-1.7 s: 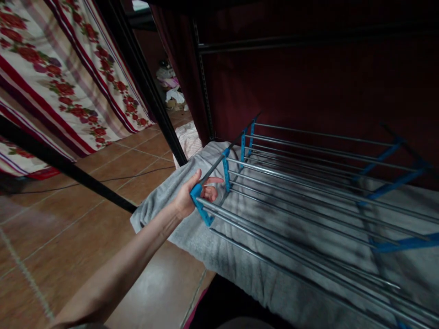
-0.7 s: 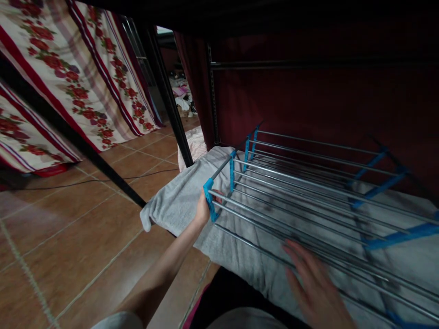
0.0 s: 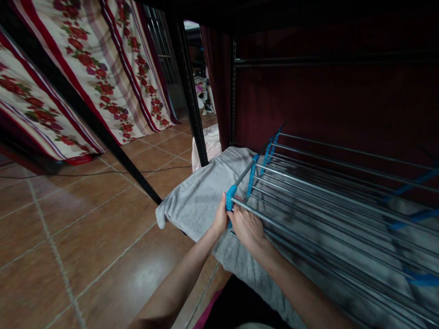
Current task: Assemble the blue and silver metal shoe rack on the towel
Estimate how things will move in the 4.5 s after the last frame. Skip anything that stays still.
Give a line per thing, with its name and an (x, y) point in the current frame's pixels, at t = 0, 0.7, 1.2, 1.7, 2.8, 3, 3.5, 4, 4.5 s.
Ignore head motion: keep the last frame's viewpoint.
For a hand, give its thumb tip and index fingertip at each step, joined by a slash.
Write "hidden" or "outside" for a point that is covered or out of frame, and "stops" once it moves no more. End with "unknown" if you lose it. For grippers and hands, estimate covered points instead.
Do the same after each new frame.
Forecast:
blue and silver metal shoe rack: (319, 212) (316, 212) (316, 212) (317, 212) (321, 214) (319, 213) (324, 211) (317, 204) (318, 203)
left hand: (226, 193)/(238, 202) (225, 194)/(240, 203) (225, 195)/(235, 206) (226, 195)/(238, 208) (234, 230)/(237, 223) (234, 229)/(236, 221) (236, 227)/(235, 219) (236, 226)/(233, 223) (237, 226)/(233, 226)
right hand: (230, 213)/(234, 207) (232, 214)/(236, 211) (233, 214)/(236, 210) (238, 226)/(235, 213) (291, 270)/(283, 260) (290, 269)/(283, 260) (288, 266)/(281, 258) (284, 265)/(283, 261) (283, 262)/(283, 262)

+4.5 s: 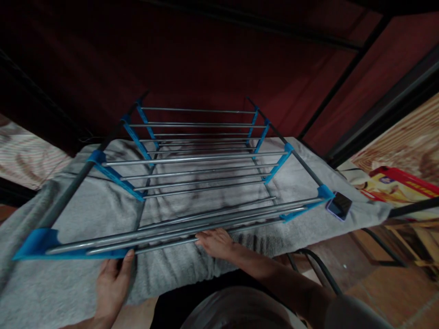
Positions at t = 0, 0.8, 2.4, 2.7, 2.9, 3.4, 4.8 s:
silver metal rod: (207, 213) (207, 213) (207, 213) (207, 213) (207, 213) (211, 212) (210, 234)
left hand: (132, 255)/(131, 256) (132, 253)/(130, 248) (129, 257)/(132, 257) (129, 258)/(130, 255) (130, 256)/(130, 255) (131, 256)/(128, 257) (122, 254)/(121, 250)
right hand: (197, 244)/(199, 243) (284, 241)/(277, 239) (284, 227)/(285, 223) (286, 232)/(288, 227) (262, 229)/(255, 222) (241, 209)/(238, 212) (247, 225)/(243, 223)

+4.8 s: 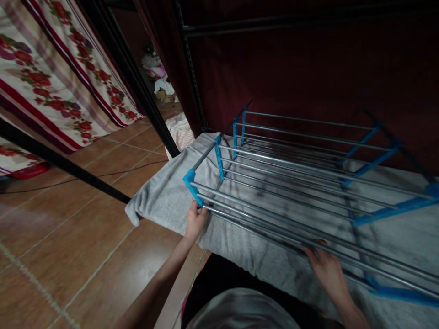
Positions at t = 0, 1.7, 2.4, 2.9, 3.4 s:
left hand: (207, 206)/(206, 203) (204, 204)/(200, 197) (251, 229)/(258, 225) (247, 222)/(251, 220) (254, 228)/(254, 221)
right hand: (310, 251)/(305, 246) (287, 225)/(280, 225) (293, 240)/(287, 233) (345, 273)/(338, 260) (366, 271)/(363, 273)

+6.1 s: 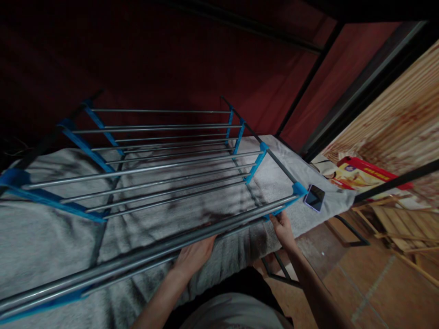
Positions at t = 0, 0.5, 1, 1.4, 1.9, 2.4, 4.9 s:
blue and silver metal shoe rack: (184, 183) (184, 183) (183, 182) (184, 183) (183, 184) (183, 184) (169, 183)
silver metal rod: (195, 238) (195, 241) (197, 241) (197, 241) (193, 248) (189, 254) (175, 245)
left hand: (211, 240)/(219, 232) (212, 242)/(220, 234) (213, 242)/(221, 236) (213, 243)/(221, 237) (212, 245)/(224, 230) (132, 295)/(141, 280) (28, 286)/(49, 278)
right hand: (270, 215)/(270, 208) (270, 215)/(270, 208) (270, 215)/(270, 209) (270, 214)/(270, 207) (244, 245)/(237, 235) (231, 239)/(219, 241) (59, 302)/(78, 286)

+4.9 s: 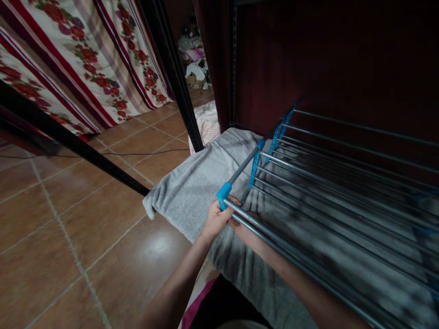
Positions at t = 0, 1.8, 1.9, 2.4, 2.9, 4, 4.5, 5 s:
blue and silver metal shoe rack: (322, 199) (326, 202) (328, 202) (328, 203) (331, 201) (332, 206) (335, 201) (340, 198)
silver metal rod: (302, 265) (304, 270) (306, 270) (310, 278) (309, 280) (313, 279) (301, 265) (307, 271)
left hand: (236, 205)/(237, 206) (239, 198)/(235, 204) (239, 198)/(236, 203) (245, 200)/(240, 193) (240, 213)/(239, 204) (247, 216)/(239, 215) (241, 205)/(237, 204) (244, 203)/(240, 209)
right hand: (227, 218)/(231, 216) (226, 222)/(226, 218) (226, 224)/(225, 221) (228, 223)/(228, 224) unknown

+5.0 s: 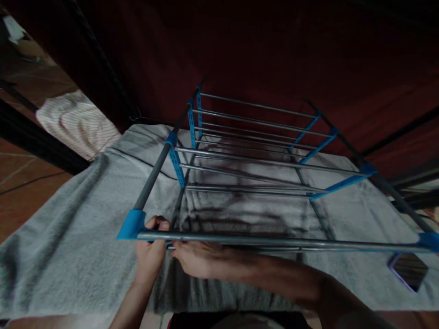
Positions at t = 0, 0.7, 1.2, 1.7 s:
blue and silver metal shoe rack: (254, 174) (253, 194) stops
silver metal rod: (248, 249) (256, 254) (258, 256) (254, 256)
left hand: (168, 224)/(166, 234) (144, 240)/(166, 225) (156, 235)/(168, 225) (167, 235)/(173, 232)

